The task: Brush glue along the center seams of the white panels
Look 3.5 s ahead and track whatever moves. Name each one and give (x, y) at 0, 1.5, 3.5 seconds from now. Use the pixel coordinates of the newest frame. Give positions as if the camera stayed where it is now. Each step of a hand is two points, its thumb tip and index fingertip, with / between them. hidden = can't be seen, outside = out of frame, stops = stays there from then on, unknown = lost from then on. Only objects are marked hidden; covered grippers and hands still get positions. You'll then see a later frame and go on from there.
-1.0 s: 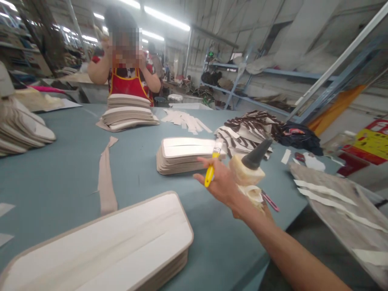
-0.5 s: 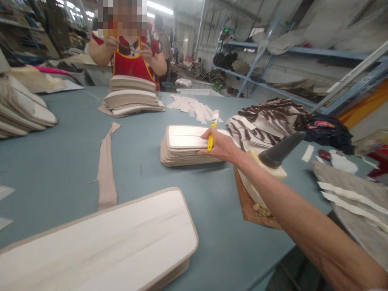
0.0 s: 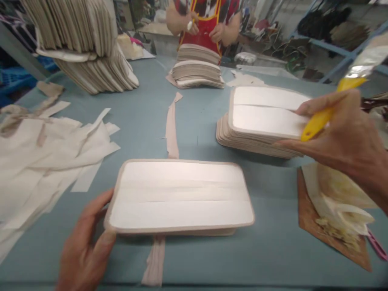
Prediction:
yellow-handled glue brush: (343, 91) (222, 208) (234, 187)
white panel with beige edging: (272, 112) (149, 200) (175, 191)
left hand: (109, 222)/(110, 194) (121, 220)/(117, 202) (127, 221)/(118, 202)
right hand: (272, 144)/(298, 110) (194, 218)/(203, 199) (218, 177)/(217, 190)

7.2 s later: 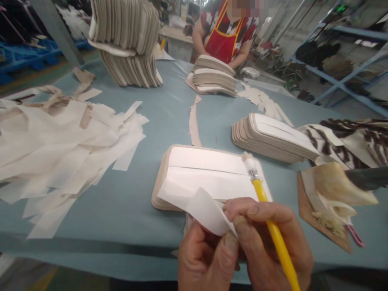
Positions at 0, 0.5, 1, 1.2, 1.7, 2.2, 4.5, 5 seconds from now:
yellow-handled glue brush: (267, 212) (261, 181) (236, 173) (219, 154) (212, 150) (210, 147) (281, 162) (274, 161)
white fabric strip: (203, 209) (215, 211) (196, 192) (189, 172) (193, 168) (195, 167) (207, 169) (204, 170)
left hand: (235, 230)/(230, 217) (237, 224)/(234, 217) (192, 188)/(193, 213) (175, 178)/(175, 186) (158, 175)/(158, 171) (162, 167)/(165, 164) unknown
right hand: (233, 217)/(246, 224) (237, 186)/(240, 194) (212, 180)/(217, 183) (204, 165)/(203, 169) (202, 160)/(201, 160) (199, 158)/(199, 156) (265, 167)/(265, 168) (259, 166)/(259, 170)

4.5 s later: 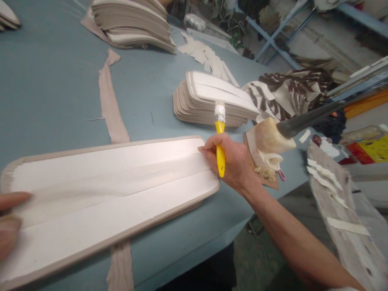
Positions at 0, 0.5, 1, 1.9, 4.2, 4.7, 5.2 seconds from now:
yellow-handled glue brush: (220, 139) (215, 138) (229, 133) (209, 143) (229, 153) (232, 91) (269, 66)
white panel with beige edging: (221, 91) (221, 91) (221, 91) (221, 91) (221, 91) (218, 97) (236, 88)
white fabric strip: (124, 179) (124, 181) (137, 180) (127, 185) (133, 177) stops
right hand: (206, 149)/(205, 151) (200, 149)/(201, 153) (200, 156)/(207, 155) (191, 165)/(192, 164) (205, 164)/(212, 152) (214, 113)/(222, 98) (226, 110)/(242, 88)

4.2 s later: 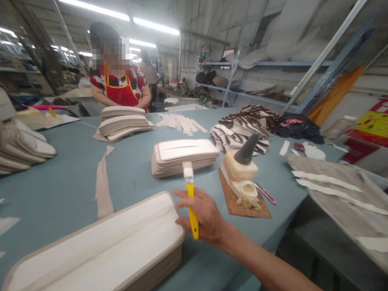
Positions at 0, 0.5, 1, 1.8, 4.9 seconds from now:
yellow-handled glue brush: (191, 200) (192, 145) (191, 138) (96, 244) (279, 183)
white panel with beige edging: (187, 149) (186, 151) (185, 149) (98, 263) (139, 226)
right hand: (172, 217)/(175, 204) (185, 164)/(187, 152) (178, 168)/(187, 149) outside/(90, 272) (271, 177)/(271, 187)

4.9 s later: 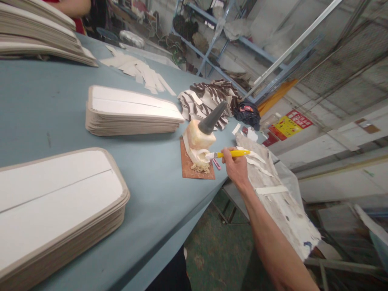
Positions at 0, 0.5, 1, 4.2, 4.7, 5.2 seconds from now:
yellow-handled glue brush: (227, 154) (224, 176) (138, 183) hidden (84, 178) (1, 212)
white panel with beige edging: (55, 198) (55, 198) (43, 218) outside hidden hidden
right hand: (223, 148)/(221, 157) (220, 180)/(218, 178) (130, 176)/(141, 182) unknown

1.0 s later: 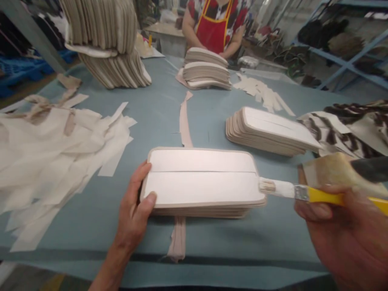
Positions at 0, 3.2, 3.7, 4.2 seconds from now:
yellow-handled glue brush: (321, 196) (203, 167) (284, 171) (282, 175)
white panel with beige edging: (203, 175) (195, 180) hidden hidden
right hand: (319, 186)/(319, 195) (187, 156)/(184, 170) (269, 160)/(265, 171) (260, 160)/(254, 175)

